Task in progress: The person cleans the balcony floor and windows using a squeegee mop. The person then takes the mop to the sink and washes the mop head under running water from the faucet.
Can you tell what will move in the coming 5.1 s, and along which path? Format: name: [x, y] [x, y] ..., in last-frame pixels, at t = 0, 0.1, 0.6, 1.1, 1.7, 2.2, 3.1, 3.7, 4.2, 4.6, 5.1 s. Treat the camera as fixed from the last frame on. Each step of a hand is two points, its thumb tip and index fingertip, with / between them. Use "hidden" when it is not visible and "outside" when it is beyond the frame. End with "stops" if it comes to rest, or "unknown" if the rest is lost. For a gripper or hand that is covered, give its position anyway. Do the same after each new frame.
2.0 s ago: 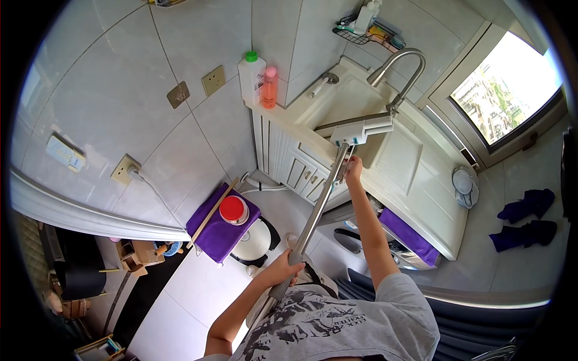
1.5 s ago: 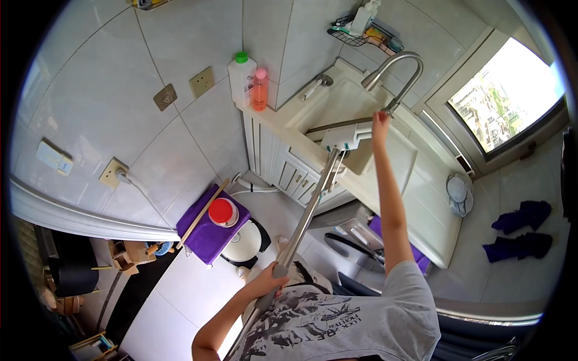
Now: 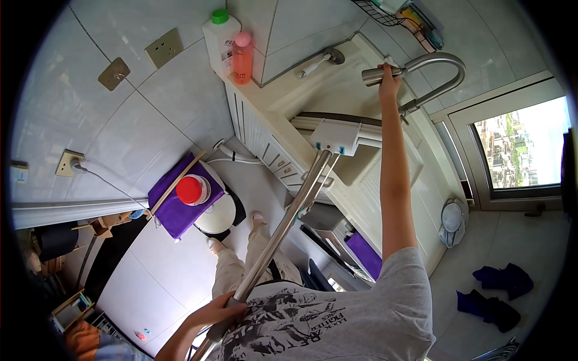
sponge mop with steel pole: [309, 183] [308, 183] [322, 172] [361, 171] [331, 156] [313, 166] [314, 169] [329, 170] [339, 167] [337, 168] [327, 173]
steel gooseneck faucet: [443, 58] [442, 57] [444, 58] [443, 56] [449, 60] [434, 74] [434, 68] [449, 62] stops
left hand: [244, 307]/[242, 299] [244, 297]/[249, 296] [305, 194]/[317, 209] [354, 204]/[346, 212] [322, 188]/[315, 194] [303, 200]/[295, 204] [304, 204]/[295, 201] [317, 208]/[303, 199] [320, 212]/[302, 194] [321, 213]/[301, 193] [310, 214]/[294, 195]
right hand: [386, 65]/[385, 65] [387, 64]/[385, 65] [392, 74]/[394, 77] [393, 75]/[398, 78] [390, 72]/[388, 76] [393, 80]/[389, 83] [391, 73]/[386, 77] [393, 74]/[388, 77] [401, 62]/[401, 67] [397, 73]/[402, 73] [383, 96]/[385, 90]

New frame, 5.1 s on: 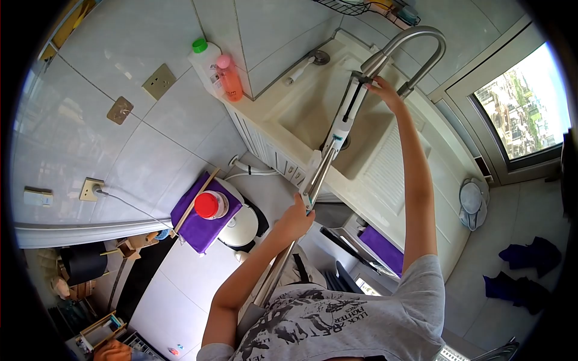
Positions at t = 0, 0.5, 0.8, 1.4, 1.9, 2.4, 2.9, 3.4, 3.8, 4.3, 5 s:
sponge mop with steel pole: [322, 170] [310, 170] [309, 168] [306, 165] [304, 166] [302, 180] [325, 202] [308, 223] [293, 245] [294, 247] [307, 235]
left hand: [311, 211]/[294, 195] [305, 209]/[292, 197] [304, 208]/[291, 197] [303, 205]/[290, 197] [301, 205]/[295, 199] [278, 247]/[290, 248] [295, 274]/[293, 270] [242, 319]/[255, 310] [251, 309]/[262, 310] stops
right hand: [367, 85]/[370, 79] [360, 85]/[363, 79] [355, 87]/[356, 83] [391, 102]/[392, 105] [380, 110]/[383, 110] [278, 132]/[283, 130] [332, 157]/[341, 152] [311, 173]/[326, 180] [276, 189]/[293, 184] [270, 194]/[279, 188] [307, 169]/[320, 166]

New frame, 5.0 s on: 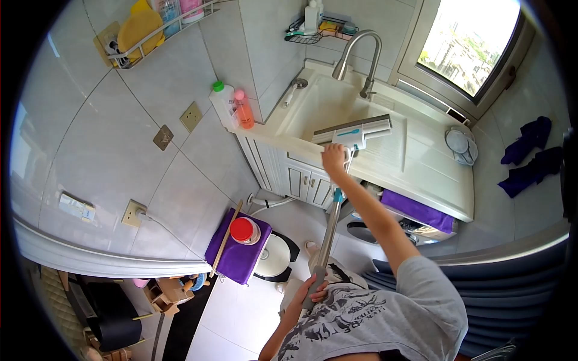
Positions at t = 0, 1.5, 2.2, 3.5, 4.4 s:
sponge mop with steel pole: [339, 194] [326, 201] [308, 232] [319, 188] [321, 190]
left hand: [313, 274]/[326, 275] [307, 279]/[314, 271] [304, 280]/[312, 272] [182, 359]/[194, 358] [250, 260]/[260, 252]
right hand: [320, 154]/[329, 150] [324, 157]/[333, 147] [296, 168]/[305, 157] [271, 209]/[274, 204] [270, 204]/[271, 200]

